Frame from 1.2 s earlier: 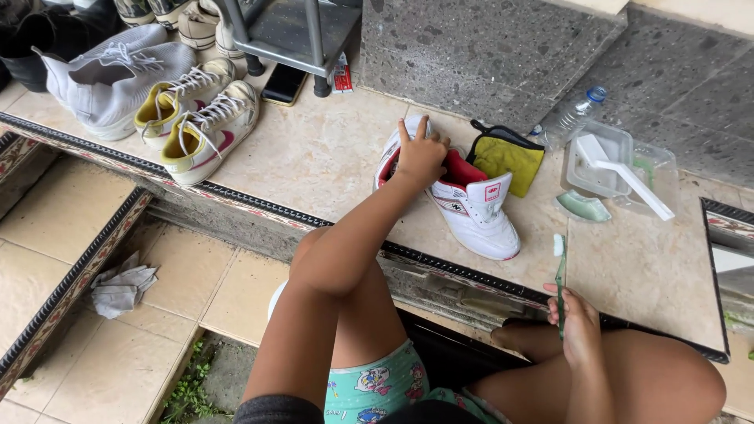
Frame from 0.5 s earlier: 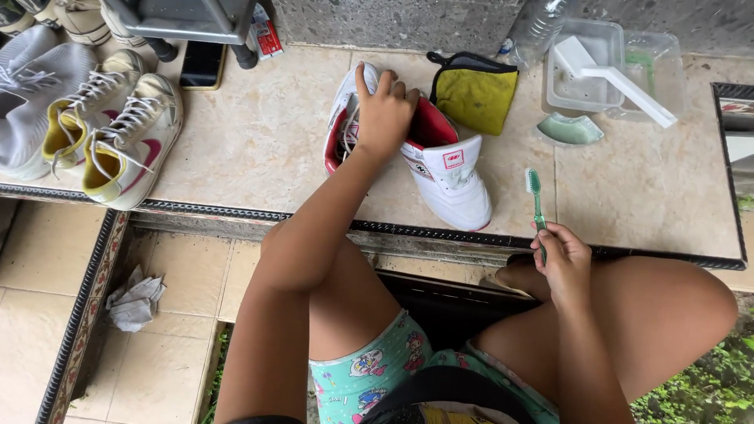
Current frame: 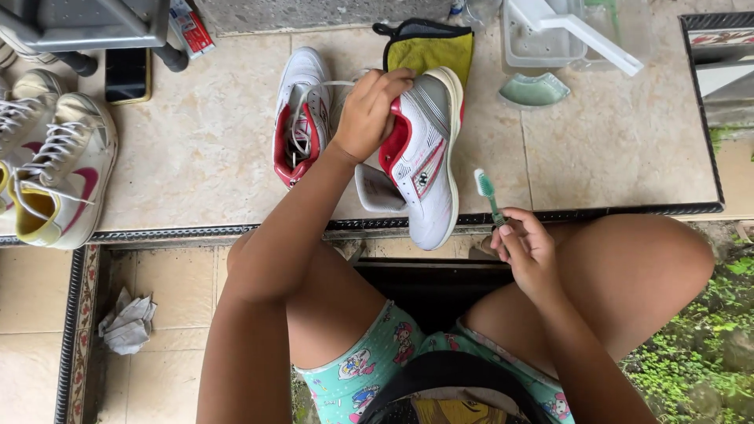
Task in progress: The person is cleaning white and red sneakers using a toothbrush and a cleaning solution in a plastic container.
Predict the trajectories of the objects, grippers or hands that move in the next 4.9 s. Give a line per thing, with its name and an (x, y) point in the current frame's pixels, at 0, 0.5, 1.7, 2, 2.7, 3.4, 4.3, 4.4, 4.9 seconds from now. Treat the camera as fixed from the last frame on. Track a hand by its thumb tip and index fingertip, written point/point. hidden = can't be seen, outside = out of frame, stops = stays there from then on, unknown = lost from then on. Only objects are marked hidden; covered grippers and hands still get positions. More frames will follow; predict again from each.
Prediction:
white and red sneaker: (424, 159) (428, 161) (422, 158) (415, 169) (414, 174) (416, 178) (421, 185) stops
green toothbrush: (495, 210) (472, 220) (487, 190) (467, 199) (466, 167) (460, 165) (549, 98) (557, 102) (558, 103)
left hand: (393, 97)/(408, 85) (398, 96)/(415, 89) (381, 95)/(399, 90) (380, 119)/(398, 104) (396, 106)/(410, 101) (396, 110)/(410, 98) (383, 129)/(402, 110) (383, 130)/(402, 111) (376, 137)/(400, 109)
right hand: (503, 230)/(500, 217) (489, 232)/(476, 213) (496, 192)/(498, 190) (486, 201)/(470, 195) (482, 168)/(471, 170) (476, 168)/(464, 166) (559, 107)/(576, 106) (567, 113)/(583, 113) (570, 106)/(583, 112)

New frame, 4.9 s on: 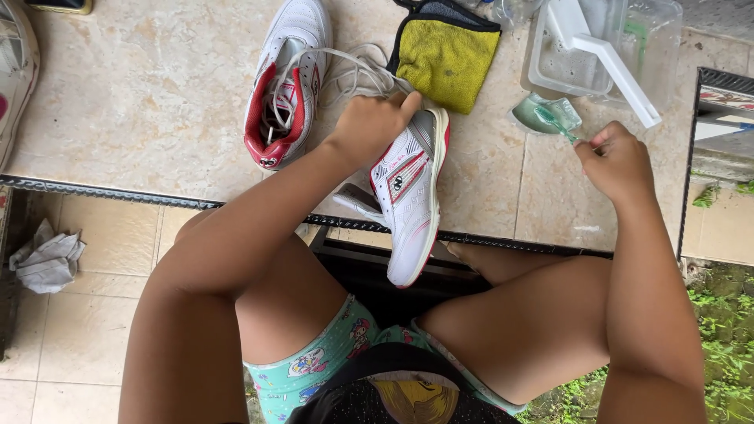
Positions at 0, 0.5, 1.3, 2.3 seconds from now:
white and red sneaker: (409, 191) (434, 220) (436, 223) (413, 194)
green toothbrush: (568, 134) (476, 195) (483, 199) (473, 188)
left hand: (374, 125)/(407, 101) (425, 153)/(446, 131) (424, 152)/(447, 128) (388, 120)/(375, 127)
right hand: (579, 141)/(589, 150) (478, 190)/(494, 203) (486, 204)/(498, 215) (474, 203)/(465, 200)

